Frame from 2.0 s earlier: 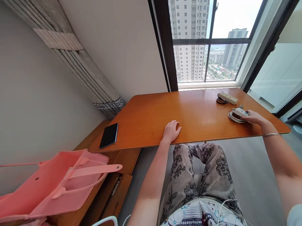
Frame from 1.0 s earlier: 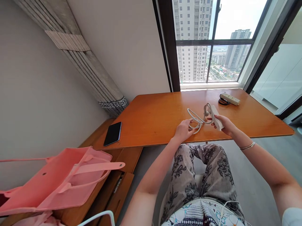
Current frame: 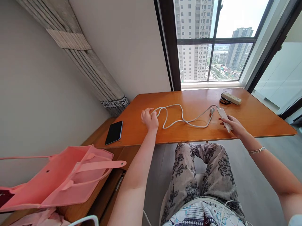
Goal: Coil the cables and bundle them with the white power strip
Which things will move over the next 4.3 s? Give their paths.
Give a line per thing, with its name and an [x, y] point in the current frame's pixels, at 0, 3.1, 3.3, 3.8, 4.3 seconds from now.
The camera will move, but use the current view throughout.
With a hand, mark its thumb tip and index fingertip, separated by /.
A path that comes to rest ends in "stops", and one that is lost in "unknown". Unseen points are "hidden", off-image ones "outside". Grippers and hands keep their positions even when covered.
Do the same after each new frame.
white power strip with white cable: [225, 119] [255, 110] [252, 110] [257, 110] [257, 110]
left hand: [155, 112]/[156, 109] [160, 116]/[158, 120] [159, 115]/[157, 121] [175, 120]/[178, 118] [180, 122]/[183, 120]
right hand: [221, 119]/[221, 117] [259, 109]/[257, 109] [251, 108]/[252, 105] [222, 105]/[224, 101] [222, 96]/[220, 98]

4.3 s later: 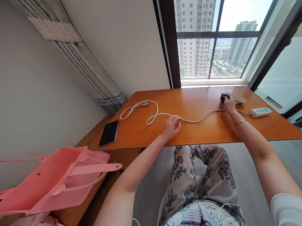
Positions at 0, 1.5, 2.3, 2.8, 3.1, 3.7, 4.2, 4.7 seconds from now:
cream power strip with black cable: [236, 99] [212, 102] [249, 102] [292, 123] [284, 122] [270, 118] stops
left hand: [179, 123]/[182, 121] [183, 117]/[178, 112] [180, 124]/[180, 123] [127, 112]/[125, 113] [132, 114]/[131, 114] [134, 117]/[132, 117] [133, 114]/[129, 113] [166, 123]/[164, 112]
right hand: [224, 95]/[222, 97] [211, 105]/[212, 100] [245, 105]/[248, 98] [290, 121]/[283, 117] [284, 121]/[279, 118] [268, 120]/[267, 118] [226, 120]/[224, 116] [203, 128]/[197, 119]

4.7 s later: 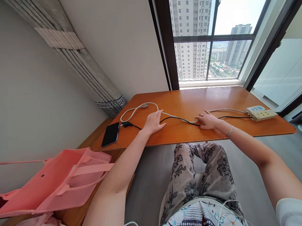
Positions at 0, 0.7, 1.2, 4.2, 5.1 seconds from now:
white power strip with white cable: [255, 109] [257, 110] hidden [189, 143] [190, 134]
cream power strip with black cable: [263, 114] [264, 115] [235, 118] [181, 150] [196, 132]
left hand: [165, 123]/[163, 113] [164, 114]/[159, 117] [175, 113]/[174, 115] [185, 129]/[185, 129] [190, 116]/[188, 110]
right hand: [200, 126]/[195, 119] [200, 108]/[204, 112] [208, 58]/[206, 72] [262, 71]/[263, 77] [231, 119]/[220, 117]

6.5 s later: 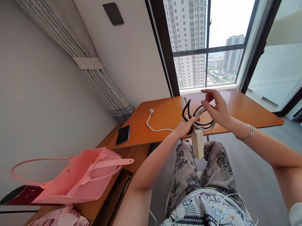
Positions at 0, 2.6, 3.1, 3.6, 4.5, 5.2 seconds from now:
white power strip with white cable: [194, 143] [206, 151] [208, 150] [206, 149] [208, 147] [195, 139]
cream power strip with black cable: [200, 144] [214, 153] [216, 154] [213, 151] [214, 148] [201, 140]
left hand: [200, 116]/[198, 123] [196, 122]/[197, 118] [204, 130]/[211, 113] [200, 126]/[203, 115] [199, 115]/[200, 117] [189, 102]/[189, 101]
right hand: [201, 102]/[199, 95] [194, 123]/[193, 122] [198, 123]/[197, 122] [202, 118]/[202, 114] [198, 103]/[198, 98] [188, 127]/[188, 117]

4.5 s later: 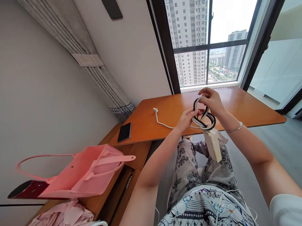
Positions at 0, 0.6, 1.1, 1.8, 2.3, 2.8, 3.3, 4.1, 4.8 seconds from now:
white power strip with white cable: [209, 145] [197, 137] [199, 140] [195, 131] [209, 129] [208, 127] [205, 128] [201, 130] [199, 131]
cream power strip with black cable: [216, 146] [203, 138] [205, 142] [200, 132] [196, 127] [198, 123] [195, 121] [192, 124] [191, 123]
left hand: [200, 113]/[202, 115] [191, 99]/[190, 99] [170, 119]/[164, 117] [190, 113]/[191, 111] [196, 125]/[192, 116] [194, 139]/[192, 121] [186, 134]/[187, 123] [200, 144]/[199, 129] [186, 135]/[185, 120]
right hand: [199, 101]/[200, 96] [190, 125]/[190, 115] [191, 125]/[196, 120] [191, 119]/[196, 113] [195, 109]/[200, 103] [201, 103]/[206, 101] [203, 103]/[207, 102] [200, 106]/[203, 106] [194, 108]/[196, 107]

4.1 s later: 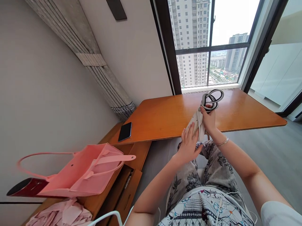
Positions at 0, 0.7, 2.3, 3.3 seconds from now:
white power strip with white cable: [201, 131] [200, 131] [182, 125] [157, 116]
cream power strip with black cable: [193, 124] [192, 124] [176, 119] [152, 113]
left hand: [201, 145]/[200, 129] [187, 135]/[186, 120] [188, 135]/[180, 118] [155, 121]/[155, 115]
right hand: [201, 107]/[205, 107] [196, 108]/[198, 108] unknown

